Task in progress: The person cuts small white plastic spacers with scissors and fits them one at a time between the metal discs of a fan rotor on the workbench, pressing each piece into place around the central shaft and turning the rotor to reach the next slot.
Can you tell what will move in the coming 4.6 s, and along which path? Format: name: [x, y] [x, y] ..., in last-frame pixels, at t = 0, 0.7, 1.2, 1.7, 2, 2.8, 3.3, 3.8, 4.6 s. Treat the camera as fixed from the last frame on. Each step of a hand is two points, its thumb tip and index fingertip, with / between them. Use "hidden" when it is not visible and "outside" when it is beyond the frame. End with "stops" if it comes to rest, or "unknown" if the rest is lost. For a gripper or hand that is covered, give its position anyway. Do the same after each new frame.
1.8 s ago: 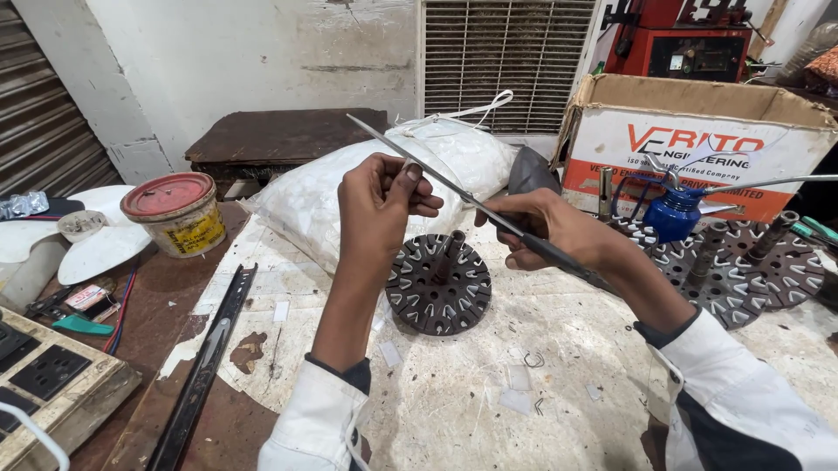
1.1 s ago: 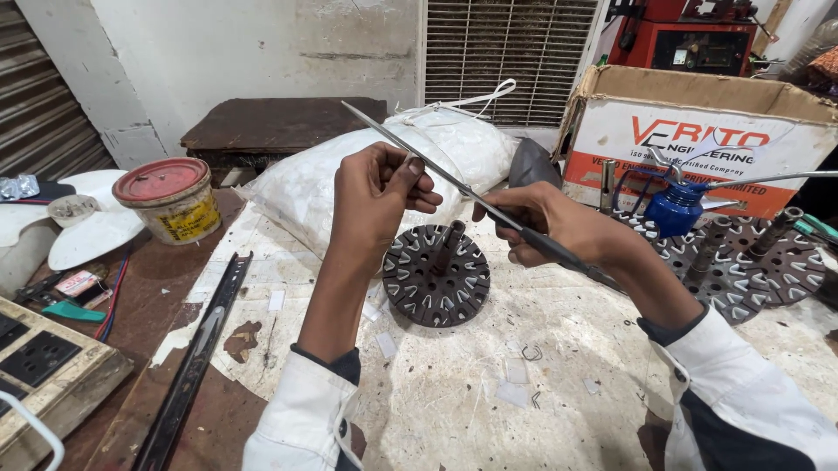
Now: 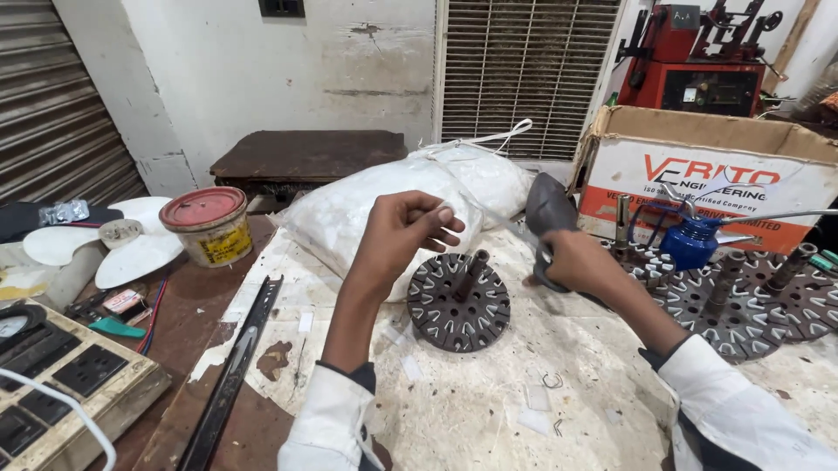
large black-handled scissors: [520, 234] [563, 279] stops
slotted metal fan rotor with shaft: [458, 301] [458, 301] [458, 301] [458, 301] [458, 301] [514, 297] [523, 298] [574, 290] [586, 292]
small white plastic spacer: [446, 207] [477, 211] [500, 208] [505, 207] [502, 201] [550, 257] [553, 246] [581, 238] [594, 243]
left hand: [449, 210]/[455, 212] [475, 218]/[482, 214] [501, 219]/[507, 208] [504, 206]/[508, 201] [497, 198]/[499, 193] [494, 260]/[473, 273] [485, 260]/[464, 261] [549, 225]/[542, 230] [568, 230]/[562, 237]
right hand: [525, 286]/[545, 261] [489, 224]/[482, 203] [509, 218]/[504, 203] [511, 214]/[507, 207] [505, 208]/[502, 201] [551, 247]/[548, 244] [560, 243]/[555, 241] [593, 237]/[589, 232] [600, 241]/[601, 240]

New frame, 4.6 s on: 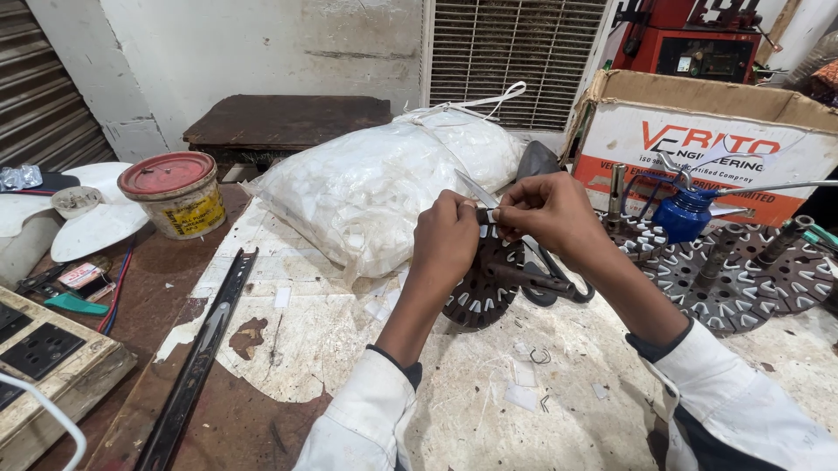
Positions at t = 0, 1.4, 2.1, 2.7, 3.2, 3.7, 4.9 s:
slotted metal fan rotor with shaft: [479, 267] [463, 273] [458, 273] [463, 275] [468, 276] [456, 278] [478, 276]
small white plastic spacer: [491, 216] [490, 210] [485, 207] [469, 209] hidden hidden hidden
left hand: [466, 202]/[466, 210] [450, 206]/[455, 210] [450, 209]/[442, 215] [462, 200]/[469, 207] [472, 208]/[476, 233] [431, 221]/[434, 218] [401, 269]/[399, 265]
right hand: [496, 214]/[499, 214] [499, 210]/[494, 200] [487, 208]/[484, 201] [486, 209]/[478, 199] [497, 216]/[484, 217] [493, 245]/[484, 239] [477, 235]/[476, 235]

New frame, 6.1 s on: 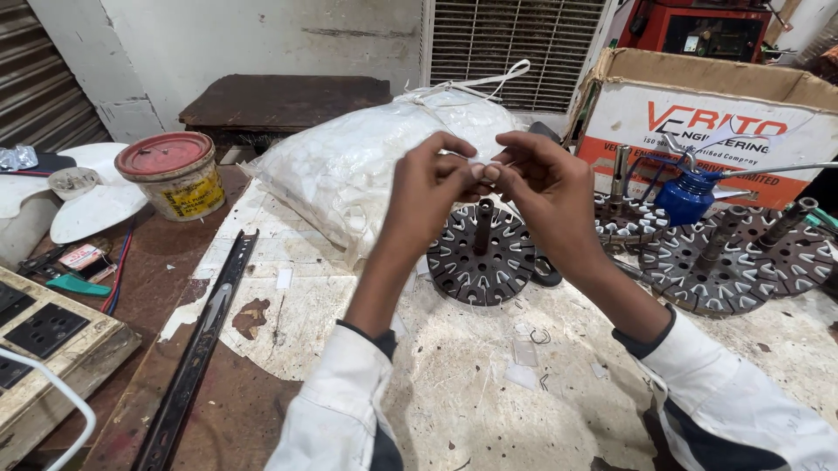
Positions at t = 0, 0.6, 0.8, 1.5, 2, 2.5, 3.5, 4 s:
small white plastic spacer: [482, 160] [481, 163] [485, 167] [466, 177] [464, 167] [464, 162] [452, 174] [460, 183]
left hand: [477, 163]/[473, 152] [467, 151]/[477, 174] [476, 164]/[482, 173] [456, 169]/[467, 176] [454, 173]/[451, 160] [452, 171]/[452, 159] [445, 168]/[439, 170] [453, 179]/[459, 183]
right hand: [495, 168]/[497, 143] [497, 173]/[493, 165] [494, 174]/[492, 151] [480, 180]/[477, 168] [471, 175]/[468, 170] [475, 174]/[475, 163] [454, 204]/[453, 160] [467, 199]/[470, 183]

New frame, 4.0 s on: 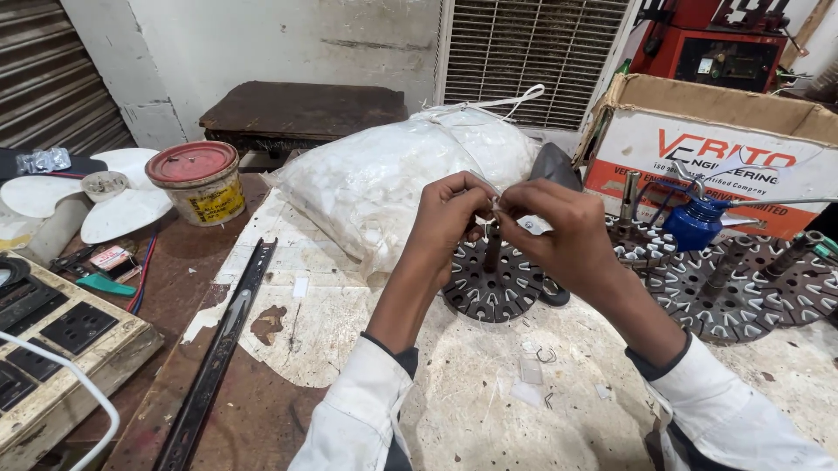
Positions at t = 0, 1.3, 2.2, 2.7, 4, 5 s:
small white plastic spacer: [495, 201] [491, 229] [507, 213] [514, 213] hidden [516, 227]
left hand: [486, 196]/[492, 201] [467, 223]/[457, 246] [483, 195]/[483, 211] [489, 197]/[486, 214] [510, 224]/[478, 204] [517, 242]/[498, 209]
right hand: [502, 218]/[506, 202] [498, 226]/[497, 223] [516, 217]/[517, 212] [522, 218]/[520, 209] [500, 256]/[506, 198] [513, 255]/[524, 219]

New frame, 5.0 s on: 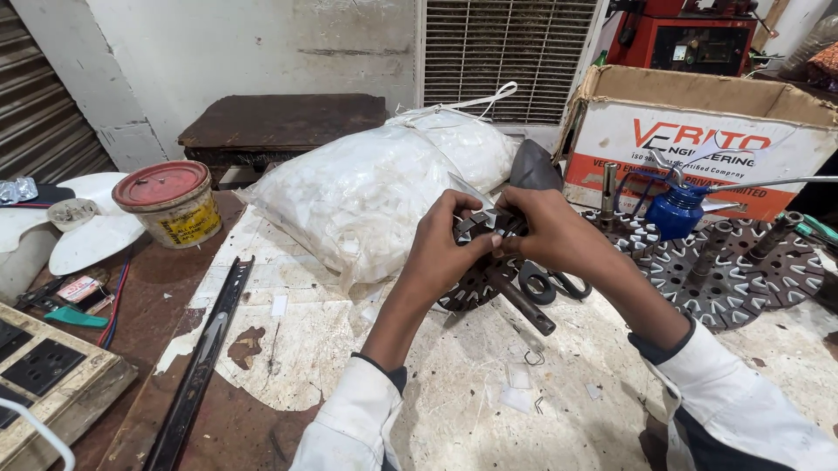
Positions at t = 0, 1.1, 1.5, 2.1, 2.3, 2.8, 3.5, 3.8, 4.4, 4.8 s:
large black-handled scissors: [530, 267] [530, 267] [539, 267] [545, 205] [556, 145] [504, 181] [509, 219] stops
slotted metal fan rotor with shaft: [477, 258] [478, 259] [492, 259] [473, 257] [445, 249] [437, 248] [423, 239] [425, 238] stops
left hand: [496, 240]/[476, 209] [490, 219]/[469, 210] [504, 213]/[487, 215] [467, 206]/[455, 217] [454, 207]/[438, 213] [462, 208]/[436, 207] [426, 203]/[407, 214] [424, 193]/[410, 210] [444, 201]/[429, 212] [440, 201]/[427, 213]
right hand: [493, 253]/[502, 216] [493, 252]/[501, 217] [544, 286]/[546, 245] [536, 235]/[546, 207] [534, 180]/[541, 167] [509, 255]/[523, 189] [515, 295]/[538, 215] [514, 283]/[527, 221] [509, 289]/[524, 233] [526, 281]/[522, 223]

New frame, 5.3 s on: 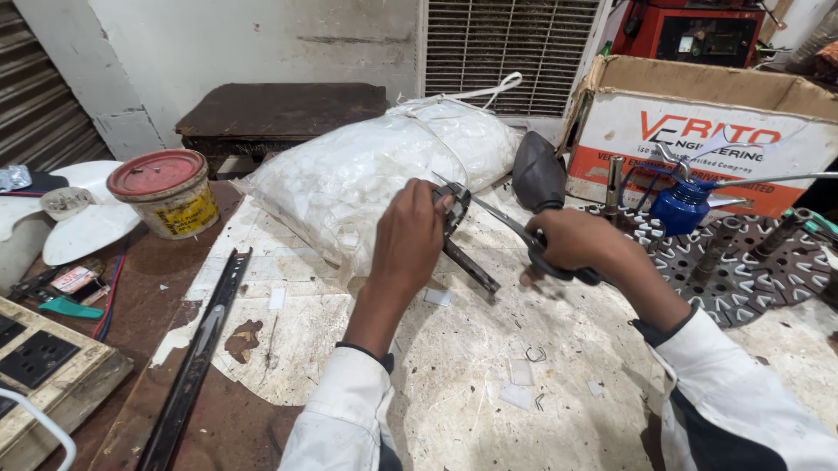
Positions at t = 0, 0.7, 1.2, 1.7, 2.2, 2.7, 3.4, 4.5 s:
large black-handled scissors: [513, 226] [548, 289] stops
slotted metal fan rotor with shaft: [439, 233] [454, 237] [454, 238] [459, 240] [463, 239] [465, 239] [453, 233] [457, 235]
left hand: [449, 197]/[436, 206] [461, 194]/[469, 183] [454, 192]/[463, 181] [463, 193]/[472, 182] [468, 195]/[476, 184] [469, 193]/[476, 188] [461, 200]/[441, 187] [463, 203]/[452, 187]
right hand: [530, 269]/[528, 240] [486, 202]/[476, 188] [484, 194]/[471, 194] [492, 192]/[482, 195] [495, 193]/[485, 197] [489, 212]/[477, 197] [471, 216]/[474, 189] [471, 210]/[474, 193]

